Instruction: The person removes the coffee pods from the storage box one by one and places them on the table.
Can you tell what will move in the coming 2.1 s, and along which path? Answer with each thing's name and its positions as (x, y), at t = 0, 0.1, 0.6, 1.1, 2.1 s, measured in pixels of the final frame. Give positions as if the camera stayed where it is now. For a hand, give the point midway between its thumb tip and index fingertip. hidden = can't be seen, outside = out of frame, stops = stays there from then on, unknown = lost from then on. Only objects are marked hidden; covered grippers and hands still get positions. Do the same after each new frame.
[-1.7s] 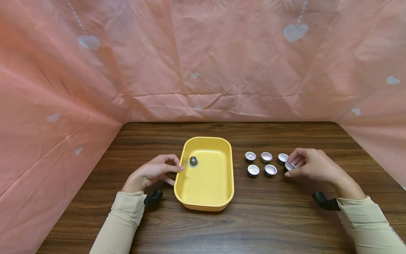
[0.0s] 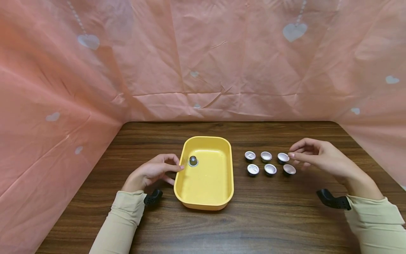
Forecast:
right hand: (294, 154) (294, 153) (264, 146) (230, 141) (193, 148)

